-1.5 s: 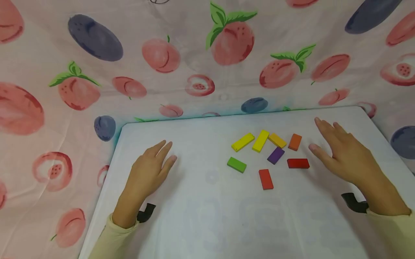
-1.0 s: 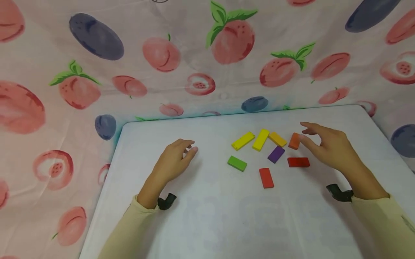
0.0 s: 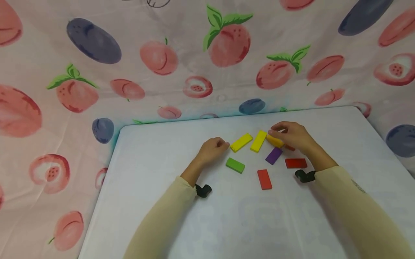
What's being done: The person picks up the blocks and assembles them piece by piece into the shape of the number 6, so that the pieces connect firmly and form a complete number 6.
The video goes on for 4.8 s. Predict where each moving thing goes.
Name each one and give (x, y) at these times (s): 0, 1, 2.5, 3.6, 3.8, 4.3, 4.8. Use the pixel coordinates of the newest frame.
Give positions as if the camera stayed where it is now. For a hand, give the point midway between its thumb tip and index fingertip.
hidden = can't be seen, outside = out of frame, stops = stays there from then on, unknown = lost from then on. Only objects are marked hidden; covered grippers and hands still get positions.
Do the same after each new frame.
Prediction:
long yellow block: (241, 142) (242, 142) (231, 144) (222, 149) (222, 149) (215, 155) (214, 154)
left hand: (228, 144) (236, 146) (227, 151) (219, 156) (220, 156) (214, 161) (214, 162)
right hand: (270, 131) (260, 134) (261, 135) (258, 135) (256, 138) (257, 141) (257, 143)

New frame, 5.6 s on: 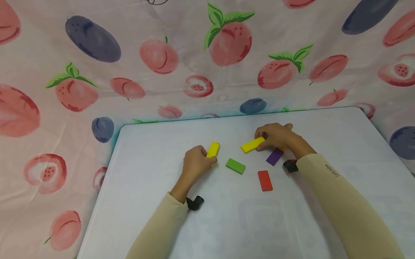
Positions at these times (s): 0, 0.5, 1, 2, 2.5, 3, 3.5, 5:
long yellow block: (212, 153) (210, 158) stops
long yellow block: (253, 145) (248, 145) (243, 143) (230, 143) (227, 142) (224, 142) (223, 141) (220, 139)
left hand: (212, 159) (209, 159) (206, 164) (206, 159) stops
right hand: (257, 144) (252, 145) (248, 143) (235, 140) (231, 139) (229, 139) (227, 139) (225, 137)

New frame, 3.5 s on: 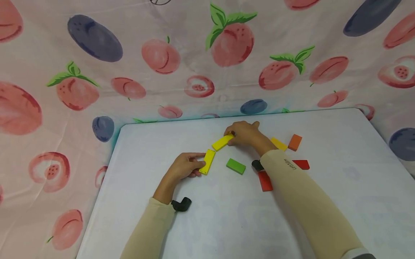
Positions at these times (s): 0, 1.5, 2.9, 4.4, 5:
right hand: (228, 140) (226, 137) (224, 136) (233, 142) (235, 166)

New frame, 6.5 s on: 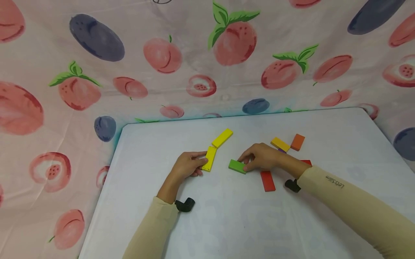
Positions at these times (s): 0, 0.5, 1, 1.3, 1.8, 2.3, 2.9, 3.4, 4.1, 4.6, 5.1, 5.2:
green block: (238, 167) (236, 167) (235, 168) (233, 168) (229, 169) (227, 170) (224, 171) (222, 172) stops
right hand: (242, 166) (240, 165) (238, 165) (235, 164) (234, 167) (232, 170) (227, 170) (225, 170) stops

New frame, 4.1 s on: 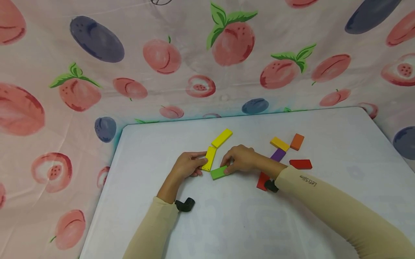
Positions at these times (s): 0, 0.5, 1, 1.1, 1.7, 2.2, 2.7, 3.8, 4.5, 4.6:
right hand: (224, 170) (223, 171) (224, 171) (224, 171) (224, 171) (224, 171) (228, 168) (257, 177) (261, 180) (261, 180)

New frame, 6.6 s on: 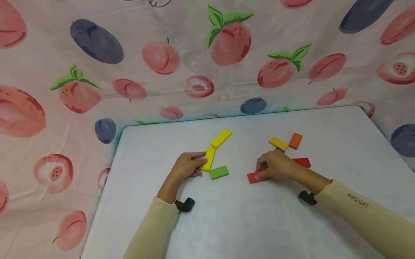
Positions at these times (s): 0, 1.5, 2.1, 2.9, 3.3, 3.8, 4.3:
light red block: (257, 176) (249, 177) (245, 176) (243, 175) (241, 175) stops
right hand: (257, 176) (252, 176) (248, 175) (246, 174) (244, 174) stops

